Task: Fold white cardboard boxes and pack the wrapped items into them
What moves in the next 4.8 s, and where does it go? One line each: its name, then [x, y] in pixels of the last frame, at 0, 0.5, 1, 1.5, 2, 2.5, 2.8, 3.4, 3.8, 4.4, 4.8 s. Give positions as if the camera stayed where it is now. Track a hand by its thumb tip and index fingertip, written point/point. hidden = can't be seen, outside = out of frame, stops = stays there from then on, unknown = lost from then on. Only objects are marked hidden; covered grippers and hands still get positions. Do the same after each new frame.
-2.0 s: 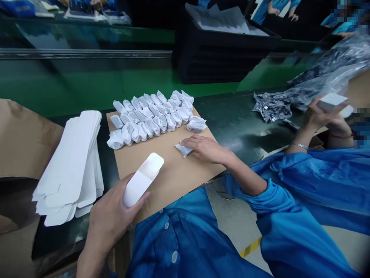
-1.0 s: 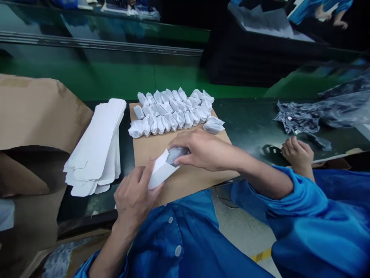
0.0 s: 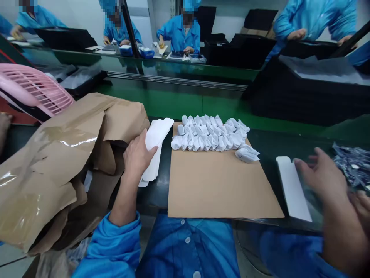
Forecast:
white cardboard box: [155, 141] [203, 180] [204, 187] [208, 187] [197, 181] [201, 210] [202, 225] [200, 212] [197, 214] [205, 222] [201, 205]
left hand: [155, 143]/[145, 129] [185, 183]/[165, 154] [184, 180]/[182, 174] [185, 182]/[187, 177] [213, 203]/[181, 162] [208, 205]/[203, 177] [205, 210]/[204, 189] [201, 197]/[196, 183] [202, 203]/[191, 179] [203, 207]/[205, 195] [194, 186]/[188, 182]
right hand: [292, 156]/[300, 144] [199, 179]/[194, 170] [201, 201]/[204, 170] [210, 200]/[207, 176] [203, 200]/[208, 178] [209, 199]/[202, 185] [220, 167]/[211, 168] [213, 177]/[208, 181] [206, 191]/[203, 184] [213, 203]/[207, 202] [205, 229]/[215, 178]

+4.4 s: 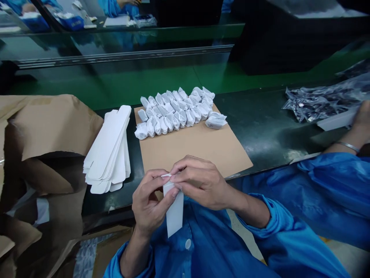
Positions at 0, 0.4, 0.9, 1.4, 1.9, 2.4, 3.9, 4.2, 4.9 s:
white cardboard box: [174, 205] [166, 192] [160, 182] [174, 186] [171, 158] [167, 158] [185, 157] [174, 155] [176, 157]
small white wrapped item: [217, 118] [217, 118] [217, 118] [217, 118] [216, 116] [209, 145] [200, 161] [229, 136] [205, 140]
small white wrapped item: [215, 124] [215, 124] [215, 124] [215, 124] [213, 121] [192, 144] stops
left hand: [175, 189]/[168, 180] [156, 175]/[144, 174] [147, 170]/[140, 167] [175, 188]/[171, 165] [166, 167]/[158, 160] [163, 168]/[156, 160] [186, 174]/[181, 160] [162, 166]/[156, 150] [162, 166]/[157, 157]
right hand: [177, 185]/[171, 186] [176, 211]/[178, 158] [169, 200]/[171, 173] [190, 190]/[175, 172] [213, 125]/[210, 125] [208, 146]/[203, 141] [195, 169]/[190, 157] [225, 147]/[231, 128] [203, 146]/[201, 141]

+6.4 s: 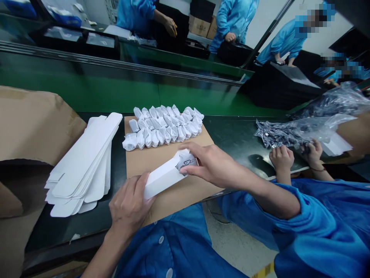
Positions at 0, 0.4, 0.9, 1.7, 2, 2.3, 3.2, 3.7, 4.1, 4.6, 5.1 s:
white cardboard box: [166, 175] [163, 173] [168, 174] [235, 154] [235, 154] [235, 154] hidden hidden hidden hidden hidden
white cardboard box: [83, 158] [83, 158] [83, 158] [93, 141] [144, 141] [156, 190] [169, 192] [147, 188] [163, 208] [161, 222] [163, 221]
small white wrapped item: [187, 161] [177, 165] hidden hidden hidden hidden hidden hidden hidden hidden hidden
left hand: [153, 184]/[149, 173] [150, 181]/[146, 170] [150, 184]/[149, 171] [89, 147]/[70, 132] [137, 168]/[101, 145] [131, 183]/[129, 171] [137, 197]/[147, 190] [181, 201]/[133, 177] [174, 205]/[156, 174] [170, 212]/[156, 182] [171, 211]/[158, 183]
right hand: [180, 169]/[180, 155] [183, 185]/[177, 156] [198, 185]/[186, 161] [228, 139]/[234, 129] [154, 168]/[156, 145] [164, 197]/[157, 181] [168, 196]/[163, 179] [161, 217]/[161, 187] [175, 199]/[166, 179] [183, 162]/[175, 167] [172, 189]/[173, 180]

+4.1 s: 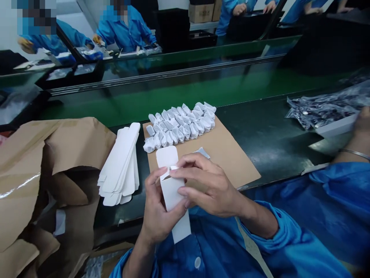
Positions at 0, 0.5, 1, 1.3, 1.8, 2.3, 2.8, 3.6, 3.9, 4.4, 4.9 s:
white cardboard box: [175, 199] [174, 210] [176, 210] [177, 213] [174, 213] [174, 219] [179, 226] [169, 202] [168, 207] [171, 208] [175, 202]
left hand: [186, 197]/[166, 171] [183, 203]/[169, 177] [185, 203]/[169, 178] [186, 204]/[161, 181] [185, 204]/[154, 165] [181, 205]/[166, 176] [183, 209]/[174, 185] [167, 188]/[149, 180] [158, 191]/[142, 187] [159, 187]/[150, 188] [175, 202]/[175, 181]
right hand: [182, 191]/[172, 173] [184, 158]/[181, 163] [179, 182]/[179, 174] [178, 188]/[176, 179] [176, 186]/[173, 178] [179, 188]/[172, 189] [185, 198]/[180, 195] [177, 216]/[175, 178] [177, 220]/[172, 182] [177, 215]/[171, 183] [188, 202]/[176, 181]

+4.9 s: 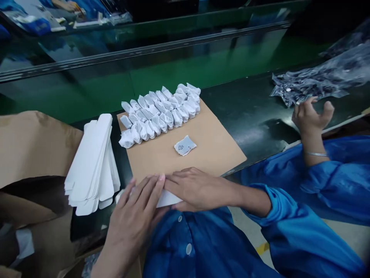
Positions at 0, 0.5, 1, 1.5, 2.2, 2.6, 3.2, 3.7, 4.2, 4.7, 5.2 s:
white cardboard box: [163, 198] [147, 178] [155, 166] [158, 172] [155, 171] [153, 173] [179, 147] [246, 129] [246, 129] hidden hidden
white cardboard box: [90, 159] [90, 159] [90, 159] [90, 159] [90, 159] [90, 159] [90, 159] [92, 155] [149, 173] [164, 187] [172, 184]
small white wrapped item: [185, 146] [186, 145] [186, 140] [172, 157] [180, 156] [160, 159] hidden hidden hidden hidden hidden
left hand: [161, 200]/[157, 180] [143, 188]/[133, 182] [149, 179]/[139, 172] [152, 181]/[143, 174] [144, 181]/[136, 173] [148, 183]/[135, 173] [166, 169]/[150, 157] [89, 156]/[68, 145] [134, 187]/[89, 171] [133, 193]/[134, 181] [141, 197]/[147, 187]
right hand: [174, 199]/[160, 178] [185, 147]/[183, 149] [187, 132]/[187, 129] [178, 155]/[172, 153] [185, 152]/[185, 155] [159, 161]/[159, 152] [186, 159]/[192, 123] [238, 103]/[243, 100] [143, 176]/[138, 167] [163, 203]/[146, 175] [169, 193]/[149, 183]

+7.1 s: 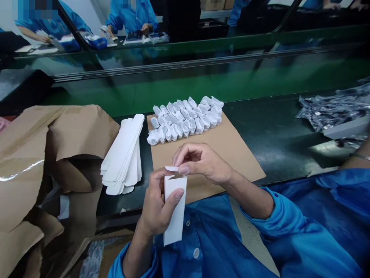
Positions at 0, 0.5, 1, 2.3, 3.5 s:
white cardboard box: [174, 207] [174, 209] [172, 198] [182, 164] [187, 177]
small white wrapped item: hidden hidden hidden [229, 134] [211, 168]
left hand: [178, 189]/[168, 173] [179, 190]/[171, 168] [160, 181]/[150, 174] [179, 171]/[174, 160] [183, 183]/[180, 167]
right hand: [176, 170]/[178, 166] [179, 178]/[180, 175] [172, 205]/[173, 168] [242, 140]/[236, 140] [222, 169]/[208, 162]

